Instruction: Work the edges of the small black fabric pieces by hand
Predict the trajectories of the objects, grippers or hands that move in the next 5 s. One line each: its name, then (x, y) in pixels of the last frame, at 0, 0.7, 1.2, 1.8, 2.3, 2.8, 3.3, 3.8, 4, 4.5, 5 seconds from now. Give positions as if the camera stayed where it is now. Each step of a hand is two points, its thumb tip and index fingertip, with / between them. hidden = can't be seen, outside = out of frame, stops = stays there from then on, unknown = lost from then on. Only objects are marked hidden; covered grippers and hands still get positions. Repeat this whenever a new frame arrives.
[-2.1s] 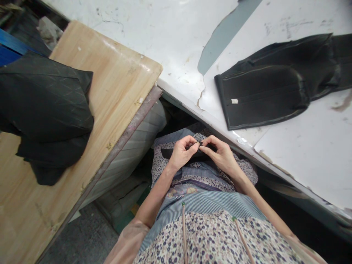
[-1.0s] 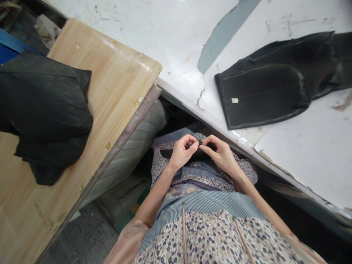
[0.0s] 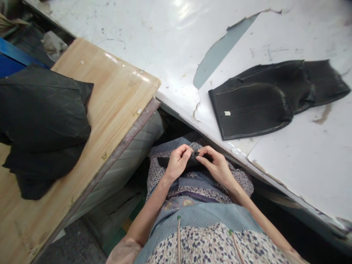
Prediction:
left hand: (192, 148)/(192, 155) (195, 162)/(196, 156) (197, 163)/(190, 162) (196, 156)/(192, 156) (197, 160)/(194, 161) (198, 163)/(196, 163) (199, 164)/(197, 165) (197, 164)/(197, 166) (197, 165)/(196, 166) (199, 162)/(199, 165) (201, 164)/(203, 161)
right hand: (197, 157)/(201, 159) (198, 158)/(200, 160) (199, 162)/(202, 164) (196, 164)/(200, 165) (197, 166)/(200, 166) (200, 162)/(202, 159) (203, 163)/(203, 162) (204, 163)/(203, 162) (204, 165)/(204, 163) (203, 164)/(206, 167) (205, 162)/(206, 164)

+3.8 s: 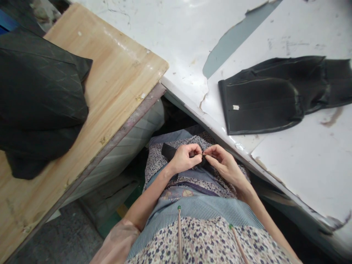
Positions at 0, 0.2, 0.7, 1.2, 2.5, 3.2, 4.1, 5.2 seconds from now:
black quilted fabric piece: (193, 157) (192, 157) (192, 157) (193, 155) (183, 153) (163, 148) (168, 148) (172, 149)
left hand: (200, 157)/(199, 158) (199, 157)/(198, 159) (202, 155)/(201, 158) (204, 157)/(206, 154) (176, 145)/(171, 151) (149, 138)/(143, 147) (143, 139)/(139, 147) (173, 144)/(171, 148)
right hand: (207, 156)/(206, 155) (208, 158)/(207, 156) (206, 157)/(209, 160) (209, 155)/(210, 157) (193, 150)/(196, 151) (180, 139)/(182, 133) (186, 134)/(192, 141) (176, 142)/(182, 149)

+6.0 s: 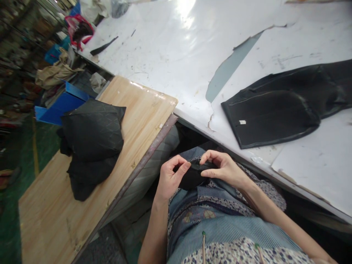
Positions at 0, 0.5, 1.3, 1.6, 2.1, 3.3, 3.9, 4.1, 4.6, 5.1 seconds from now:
black quilted fabric piece: hidden hidden hidden hidden (212, 173) hidden hidden hidden hidden (200, 176)
left hand: (189, 162)/(187, 170) (197, 161)/(195, 166) (201, 162)/(197, 167) (200, 162)/(197, 167) (197, 163)/(198, 165) (200, 164)/(198, 167) (200, 164)/(201, 165) (202, 168)/(200, 166) (201, 167)/(198, 168) (191, 166)/(185, 171)
right hand: (200, 174)/(202, 165) (198, 168)/(205, 169) (200, 162)/(205, 159) (203, 162)/(207, 158) (204, 163)/(205, 160) (206, 174)/(210, 168) (206, 163)/(208, 167) (206, 163)/(207, 166) (203, 163)/(207, 166) (201, 167)/(207, 167)

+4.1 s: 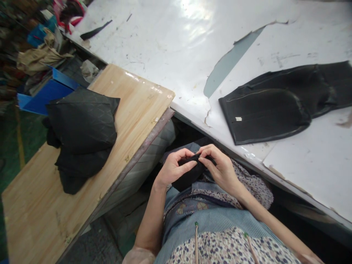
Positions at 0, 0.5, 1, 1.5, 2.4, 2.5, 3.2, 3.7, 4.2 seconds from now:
black quilted fabric piece: (190, 174) (189, 175) (188, 171) (188, 172) (181, 170) (176, 170) (72, 115) stops
black fabric piece with white sticker: (263, 115) (263, 115) (263, 115) (263, 115) (263, 115) (263, 115) (267, 110) (266, 120) (243, 151)
black fabric piece with white sticker: (311, 89) (311, 89) (311, 89) (311, 89) (311, 89) (311, 89) (311, 89) (311, 89) (289, 112)
left hand: (197, 163)/(195, 161) (196, 162)/(193, 163) (187, 161)/(180, 166) (185, 158)/(182, 166) (162, 150)/(163, 157) (154, 148)/(155, 152) unknown
right hand: (201, 157)/(202, 161) (199, 157)/(202, 161) (196, 161)/(201, 162) (195, 158)/(201, 162) (198, 146)/(207, 155) (199, 145)/(206, 151) (240, 136)/(236, 125) (245, 154)/(237, 142) (275, 112)/(268, 110)

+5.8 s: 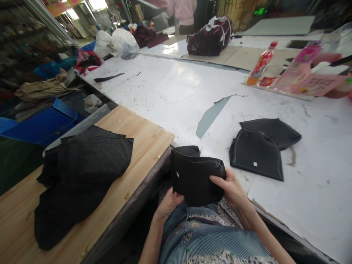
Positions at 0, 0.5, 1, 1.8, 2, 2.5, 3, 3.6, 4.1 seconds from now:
black fabric piece with white sticker: (198, 178) (188, 186) (193, 191) (191, 192) (191, 194) (190, 192) (190, 190) (192, 190) (196, 191)
right hand: (209, 177)/(207, 171) (210, 174)/(209, 168) (203, 178)/(203, 172) (211, 174)/(207, 171) (205, 174)/(207, 173) (206, 170)/(209, 173) stops

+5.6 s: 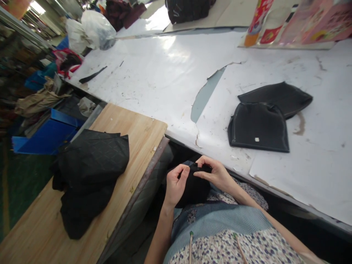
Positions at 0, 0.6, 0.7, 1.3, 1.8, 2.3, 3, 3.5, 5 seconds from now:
left hand: (187, 167)/(190, 175) (194, 165)/(192, 170) (194, 165)/(193, 170) (197, 168)/(195, 174) (197, 169)/(195, 174) (196, 169)/(194, 174) (197, 171)/(195, 174) (199, 173)/(195, 173) (195, 173)/(190, 177)
right hand: (194, 173)/(201, 170) (192, 173)/(197, 174) (192, 173)/(198, 174) (197, 169)/(199, 164) (198, 169)/(201, 165) (200, 170)/(200, 168) (200, 169)/(202, 171) (200, 170)/(201, 171) (196, 173)/(199, 173)

